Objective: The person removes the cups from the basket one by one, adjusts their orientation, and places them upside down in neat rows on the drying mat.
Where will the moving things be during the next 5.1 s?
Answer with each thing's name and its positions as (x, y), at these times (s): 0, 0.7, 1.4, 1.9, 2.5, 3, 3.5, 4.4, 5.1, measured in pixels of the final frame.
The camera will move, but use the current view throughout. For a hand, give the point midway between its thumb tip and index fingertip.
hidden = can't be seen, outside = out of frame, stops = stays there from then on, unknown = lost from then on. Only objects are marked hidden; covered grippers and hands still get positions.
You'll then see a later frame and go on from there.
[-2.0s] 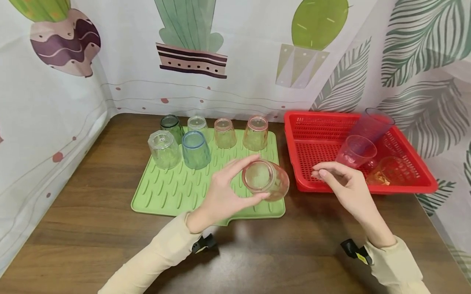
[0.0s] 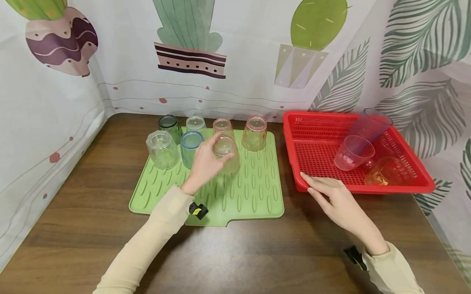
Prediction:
left hand: (223, 143) (222, 142) (218, 145) (213, 157) (209, 204) (197, 223) stops
right hand: (299, 182) (299, 182) (299, 182) (299, 183) (299, 183) (314, 174) (344, 153) (341, 157) (340, 164)

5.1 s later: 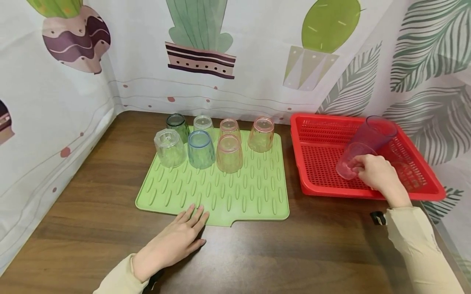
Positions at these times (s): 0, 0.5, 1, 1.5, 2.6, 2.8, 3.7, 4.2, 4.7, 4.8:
pink translucent cup: (355, 160) (354, 158) (352, 151) (349, 152) (344, 154) (341, 155) (329, 163) (315, 163) (303, 168) (301, 169)
right hand: (347, 168) (350, 163) (352, 157) (350, 158) (347, 160) (344, 160) (334, 171) (322, 174) (310, 175) (308, 176)

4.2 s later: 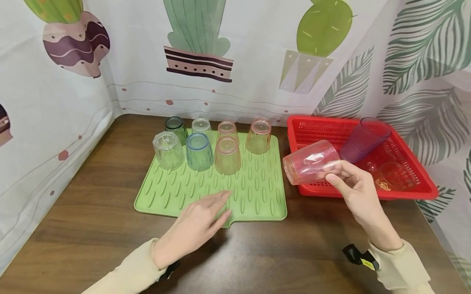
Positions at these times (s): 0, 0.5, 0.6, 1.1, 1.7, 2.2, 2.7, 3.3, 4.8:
pink translucent cup: (311, 163) (299, 167) (297, 168) (289, 174) (274, 176) (265, 171) (263, 167) (263, 162) (260, 158)
left hand: (227, 202) (268, 175) (273, 176) (276, 177) (270, 171) (263, 163) (262, 158) (262, 151) (246, 155)
right hand: (318, 173) (307, 175) (305, 176) (299, 180) (309, 177) (303, 184) stops

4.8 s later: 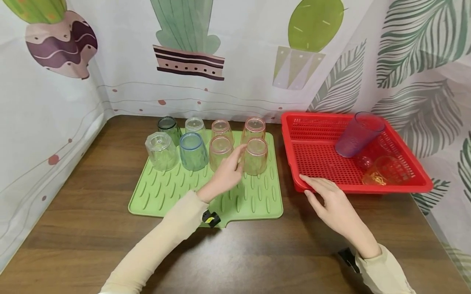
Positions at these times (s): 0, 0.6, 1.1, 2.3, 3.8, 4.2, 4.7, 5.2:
yellow translucent cup: (384, 172) (384, 172) hidden (368, 177) (354, 158) (349, 157) (343, 157) (338, 157)
left hand: (240, 154) (226, 197) (202, 225) (199, 234) stops
right hand: (297, 184) (298, 184) (353, 163) (371, 174) (357, 154) (354, 153) (348, 153) (346, 155)

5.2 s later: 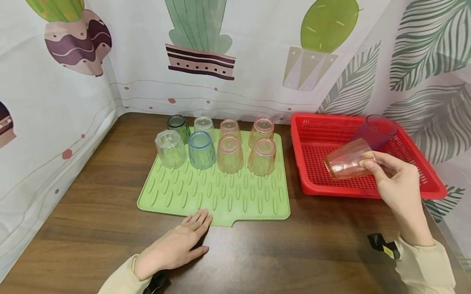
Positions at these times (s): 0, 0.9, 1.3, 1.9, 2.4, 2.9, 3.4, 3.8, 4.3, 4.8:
yellow translucent cup: (349, 160) (342, 161) (335, 162) (323, 166) (311, 168) (301, 174) (297, 178) (290, 184) (273, 186) (245, 186)
right hand: (357, 158) (355, 157) (349, 160) (338, 165) (327, 167) (317, 171) (312, 175) (304, 178) (308, 173) (298, 183)

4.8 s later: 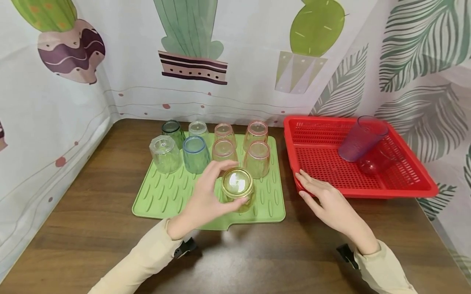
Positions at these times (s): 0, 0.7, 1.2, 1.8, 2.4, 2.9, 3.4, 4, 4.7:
yellow translucent cup: (238, 189) (205, 195) (176, 192) (156, 184) stops
left hand: (237, 181) (205, 184) (173, 176) (152, 171) (149, 171) (180, 192) (196, 235) stops

